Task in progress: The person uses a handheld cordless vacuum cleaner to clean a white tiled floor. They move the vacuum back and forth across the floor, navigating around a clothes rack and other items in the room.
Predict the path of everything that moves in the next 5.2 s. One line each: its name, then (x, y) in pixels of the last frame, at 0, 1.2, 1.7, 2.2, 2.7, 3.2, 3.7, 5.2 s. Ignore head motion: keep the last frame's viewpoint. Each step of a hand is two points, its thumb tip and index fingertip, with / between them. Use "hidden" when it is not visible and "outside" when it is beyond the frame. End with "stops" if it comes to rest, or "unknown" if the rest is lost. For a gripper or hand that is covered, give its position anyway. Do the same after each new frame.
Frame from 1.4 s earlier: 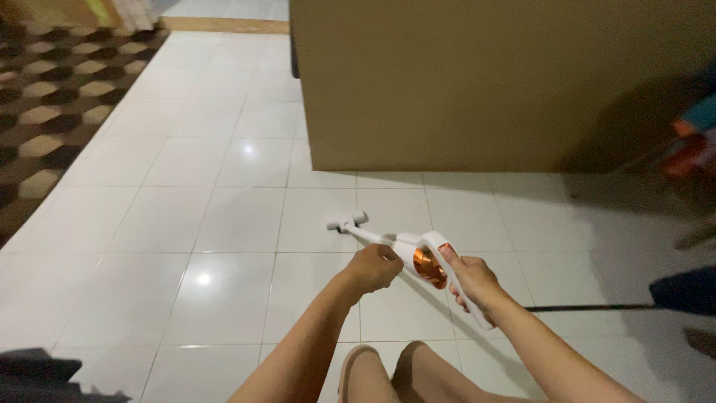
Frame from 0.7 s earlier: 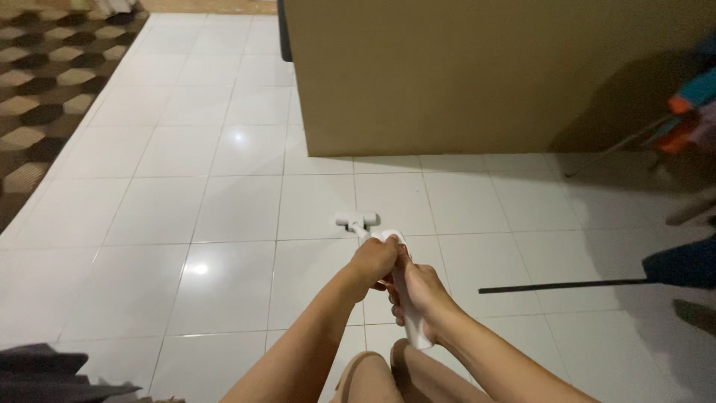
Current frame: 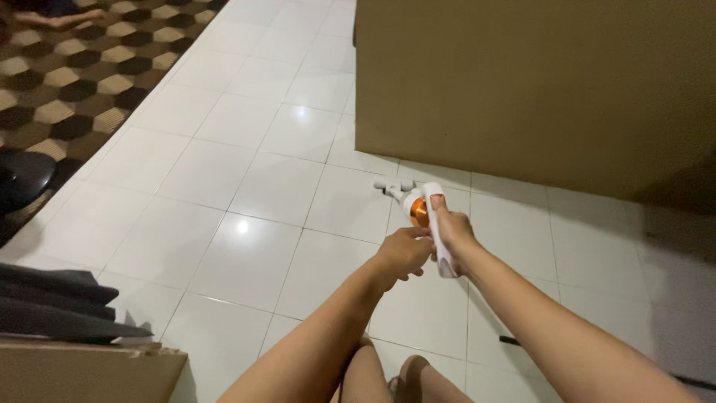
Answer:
white and copper stick vacuum cleaner: (416, 206) (457, 257) (457, 289) (465, 259) (480, 221) (490, 210) (488, 248) (502, 186)
left hand: (429, 245)/(429, 235) (448, 273)/(445, 271) (441, 289)/(439, 286) (437, 278)/(435, 276) (451, 255)/(448, 253) (460, 249)/(458, 250) (463, 257)/(460, 257) (489, 221)/(483, 223)
right hand: (438, 195)/(424, 225) (485, 262)/(480, 292) (488, 310)/(483, 341) (491, 265)/(482, 295) (504, 220)/(495, 249) (518, 202)/(510, 232) (522, 251)/(510, 280) (528, 182)/(520, 209)

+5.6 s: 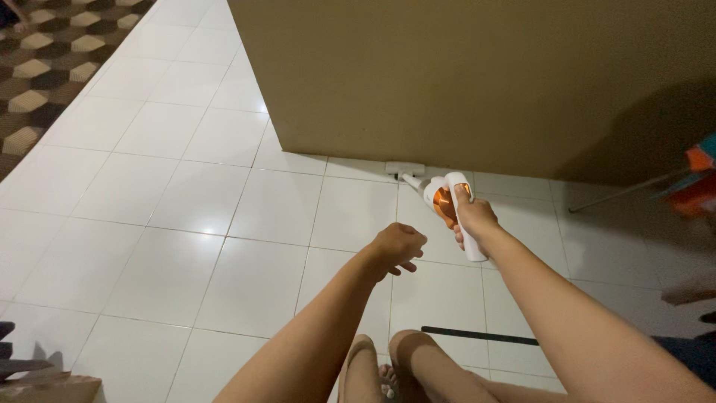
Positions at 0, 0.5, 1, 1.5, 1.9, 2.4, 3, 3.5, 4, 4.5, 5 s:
white and copper stick vacuum cleaner: (439, 196) (418, 200) (390, 233) (362, 217) (358, 204) (402, 234) (450, 299) (427, 312) (354, 302) (300, 304) (318, 282)
left hand: (423, 239)/(420, 241) (422, 227)/(421, 231) (378, 238)/(380, 241) (348, 242)/(352, 243) (346, 248)/(349, 250) (384, 266)/(385, 265) (395, 283)/(394, 283) (380, 307)/(379, 304) (355, 329)/(358, 327) (287, 375)/(294, 362) (291, 345)/(297, 336)
right hand: (459, 186)/(455, 214) (441, 190)/(431, 229) (424, 231)/(420, 266) (387, 216)/(388, 250) (380, 187)/(376, 221) (441, 199)/(440, 237) (511, 307)/(527, 342) (479, 322)/(482, 339) (376, 294)/(396, 321) (311, 291)/(333, 312) (338, 261)/(361, 283)

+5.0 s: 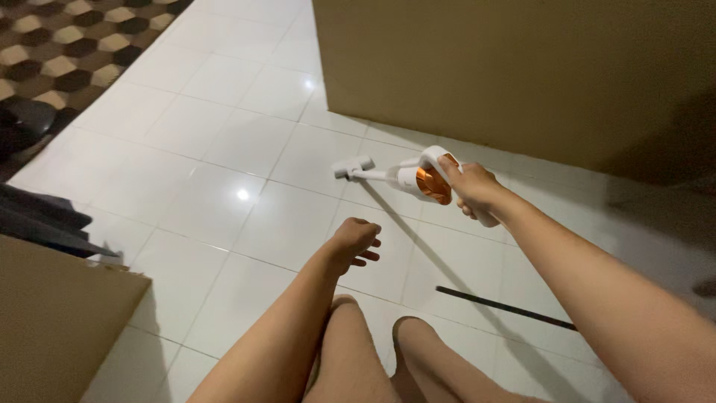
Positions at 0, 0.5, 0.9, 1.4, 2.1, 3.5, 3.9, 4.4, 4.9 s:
white and copper stick vacuum cleaner: (414, 179) (518, 205) (581, 264) (569, 218) (556, 164) (613, 237) (635, 258) (617, 212) (597, 166)
left hand: (376, 231)/(375, 231) (457, 214)/(453, 216) (511, 226)/(506, 229) (555, 217)/(544, 222) (556, 189)/(545, 195) (586, 219)/(575, 224) (589, 226)/(576, 231) (607, 220)/(593, 227) (578, 189)/(566, 194)
right hand: (441, 159)/(449, 189) (570, 194)/(561, 230) (658, 284)/(641, 318) (594, 231)/(581, 265) (579, 163)/(570, 194) (662, 250)/(639, 285) (692, 274)/(664, 308) (654, 219)/(636, 256) (623, 163)/(607, 196)

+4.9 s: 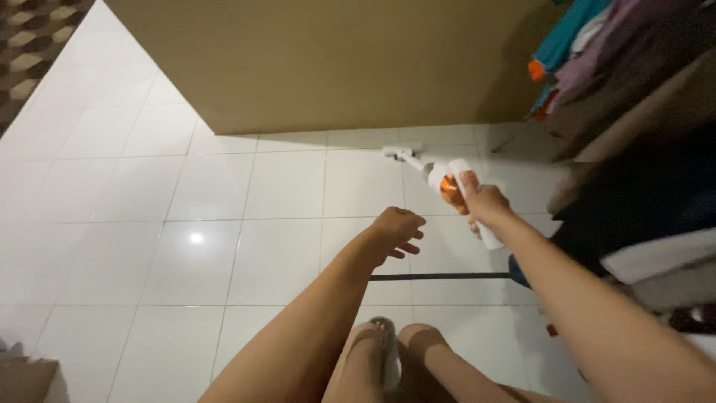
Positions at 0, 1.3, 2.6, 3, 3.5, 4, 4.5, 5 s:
white and copper stick vacuum cleaner: (443, 180) (482, 251) (488, 187) (448, 159) (434, 186) (523, 223) (605, 313) (534, 249)
left hand: (422, 221)/(421, 222) (457, 249)/(456, 254) (439, 217)/(440, 220) (404, 200)/(406, 204) (408, 204)/(410, 207) (459, 236)/(457, 239) (530, 281)/(525, 285) (523, 261)/(517, 263)
right hand: (463, 172)/(465, 207) (522, 258)/(522, 296) (519, 181)/(518, 219) (473, 148)/(464, 189) (465, 173)/(463, 210) (579, 208)/(578, 245) (680, 327)/(669, 368) (563, 250)/(547, 293)

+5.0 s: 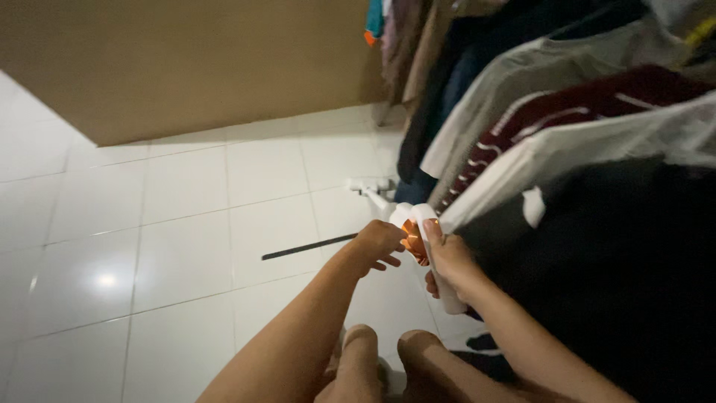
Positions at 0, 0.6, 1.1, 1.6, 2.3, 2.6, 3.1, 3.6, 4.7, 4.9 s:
white and copper stick vacuum cleaner: (407, 223) (381, 177) (326, 200) (389, 162) (379, 92) (401, 96) (420, 110) (389, 119) (367, 151) (326, 151)
left hand: (404, 235)/(404, 238) (310, 218)/(321, 219) (295, 214)/(302, 216) (304, 193)/(309, 197) (343, 114)/(352, 136) (374, 131)/(372, 136) (360, 130)/(363, 137) (351, 127)/(351, 135) (299, 156)/(303, 148) (291, 169)/(281, 161)
right hand: (428, 219)/(425, 259) (393, 166)/(390, 202) (315, 196)/(324, 208) (389, 150)/(389, 171) (372, 86)/(372, 103) (401, 94)/(396, 111) (413, 104)/(406, 123) (381, 110)/(372, 130) (352, 134)/(352, 155) (313, 137)/(317, 158)

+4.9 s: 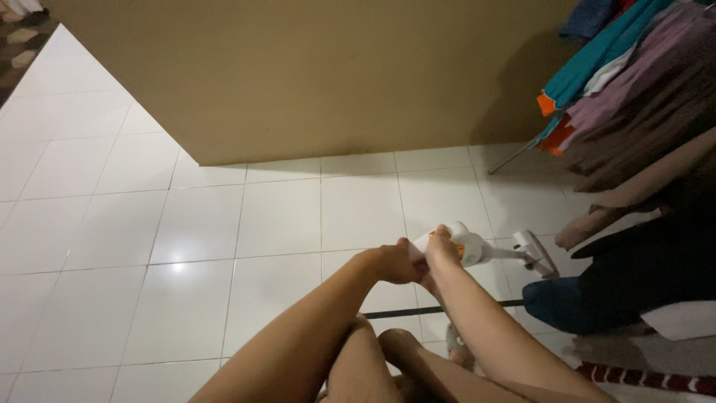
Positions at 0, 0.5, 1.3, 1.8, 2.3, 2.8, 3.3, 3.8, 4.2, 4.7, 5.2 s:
white and copper stick vacuum cleaner: (464, 246) (523, 238) (586, 259) (474, 258) (424, 261) (436, 268) (497, 303) outside outside outside outside
left hand: (431, 277)/(412, 255) (422, 268)/(429, 242) (464, 268)/(468, 243) (417, 281)/(406, 258) (367, 294)/(363, 256) (389, 299)/(392, 276) (415, 338)/(431, 317) (393, 386)/(417, 368) outside/(407, 400) outside outside
right hand: (444, 220)/(440, 239) (506, 225)/(506, 238) (565, 250)/(545, 263) (450, 232)/(426, 246) (398, 241)/(380, 254) (412, 244)/(403, 251) (520, 300)/(495, 311) outside outside outside outside

